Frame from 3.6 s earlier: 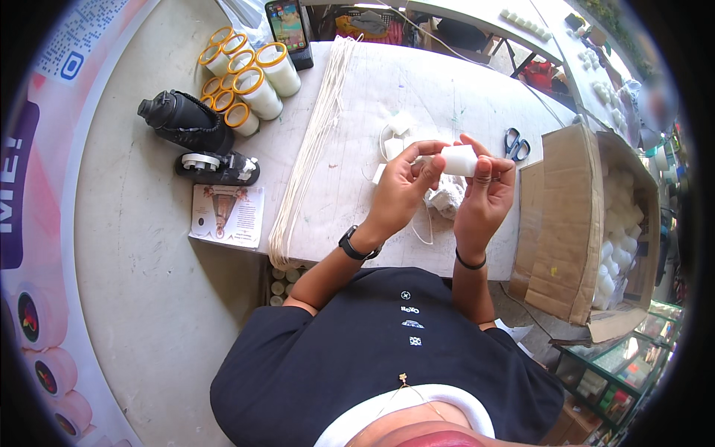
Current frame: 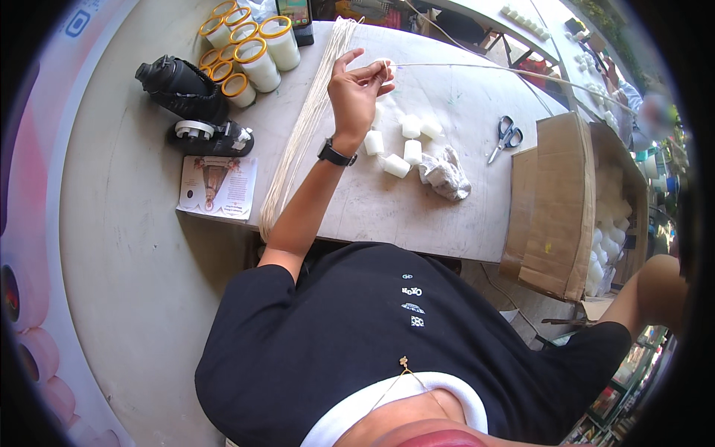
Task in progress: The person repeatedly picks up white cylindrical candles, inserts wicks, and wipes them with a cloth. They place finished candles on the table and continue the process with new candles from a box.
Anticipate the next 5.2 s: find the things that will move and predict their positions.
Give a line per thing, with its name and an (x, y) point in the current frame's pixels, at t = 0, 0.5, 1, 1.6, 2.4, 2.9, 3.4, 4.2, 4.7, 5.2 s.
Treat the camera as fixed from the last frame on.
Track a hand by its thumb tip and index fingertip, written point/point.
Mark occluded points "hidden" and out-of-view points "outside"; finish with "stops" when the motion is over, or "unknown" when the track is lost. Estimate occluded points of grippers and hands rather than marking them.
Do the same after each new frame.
white cylindrical candle: (382, 70) (405, 78) (403, 119) (400, 125) (396, 134) (385, 124) (394, 132) (389, 144) (387, 141) (395, 137)
white wick string: (492, 67) (440, 31) (475, 144) (480, 138) (439, 94) (422, 78) (404, 91) (411, 90) (412, 85) (425, 88)
left hand: (389, 68)/(389, 62) (415, 84)/(407, 65) (410, 117)/(408, 112) (418, 144)/(421, 136) (403, 121)/(402, 111) (394, 105)/(389, 100) (396, 112)/(400, 108) (398, 122)/(401, 123) (393, 122)/(395, 123) (403, 127)/(407, 127)

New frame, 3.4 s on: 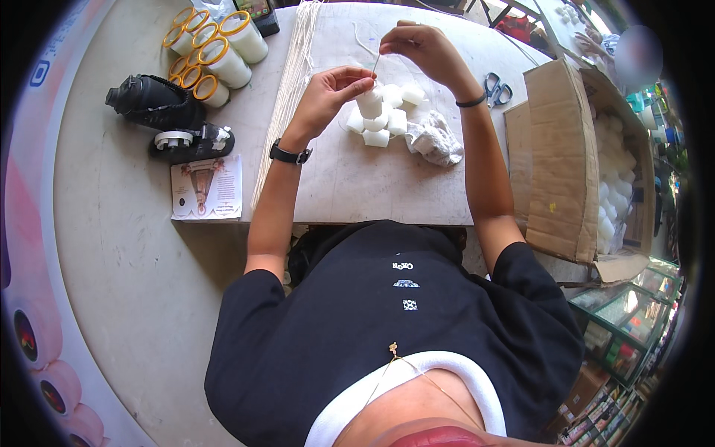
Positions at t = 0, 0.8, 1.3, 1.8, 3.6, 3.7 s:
white cylindrical candle: (370, 104) (367, 118) (364, 114) (372, 109) (395, 158) (395, 158)
white wick string: (375, 60) (383, 59) (381, 53) (395, 53) (410, 182) (410, 182)
left hand: (369, 84)/(373, 78) (374, 94)/(378, 94) (368, 95)/(371, 94) (379, 97)/(384, 97) (278, 91)/(304, 83) (321, 88)/(342, 86)
right hand: (387, 46)/(386, 45) (395, 35)/(395, 32) (407, 16)/(410, 15) (419, 14)/(425, 13) (530, 226)/(535, 203) (591, 227)/(598, 206)

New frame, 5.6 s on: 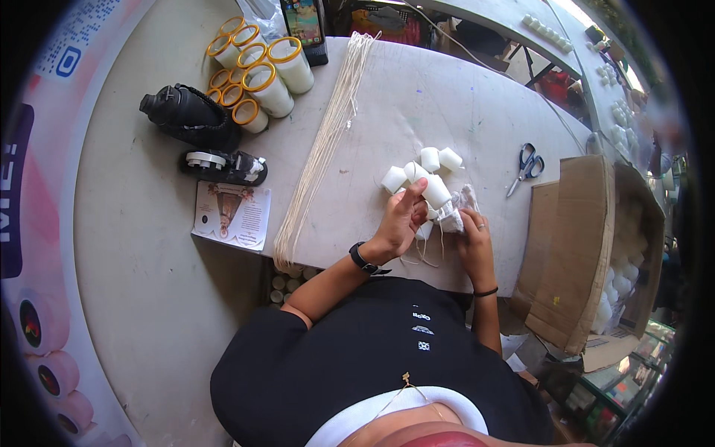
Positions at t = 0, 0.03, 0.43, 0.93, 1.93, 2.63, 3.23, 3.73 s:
white cylindrical candle: (436, 192) (435, 192) (461, 200) hidden hidden hidden hidden hidden
crumpled white cloth: (458, 209) (458, 214) (500, 212) (481, 205) (502, 182) (513, 203) (496, 192) (488, 192)
left hand: (422, 179)/(433, 190) (422, 179)/(433, 190) (458, 189)/(462, 189) (465, 190)/(471, 190) (491, 199)/(493, 179) (490, 201)/(498, 180) (480, 203)/(486, 175) (474, 189)/(481, 172)
right hand: (465, 223)/(468, 210) (469, 223)/(471, 212) (525, 232)/(509, 206) (473, 206)/(494, 182) (527, 173)/(501, 169) (537, 206)/(525, 168) (528, 185)/(501, 169) (526, 164)/(501, 184)

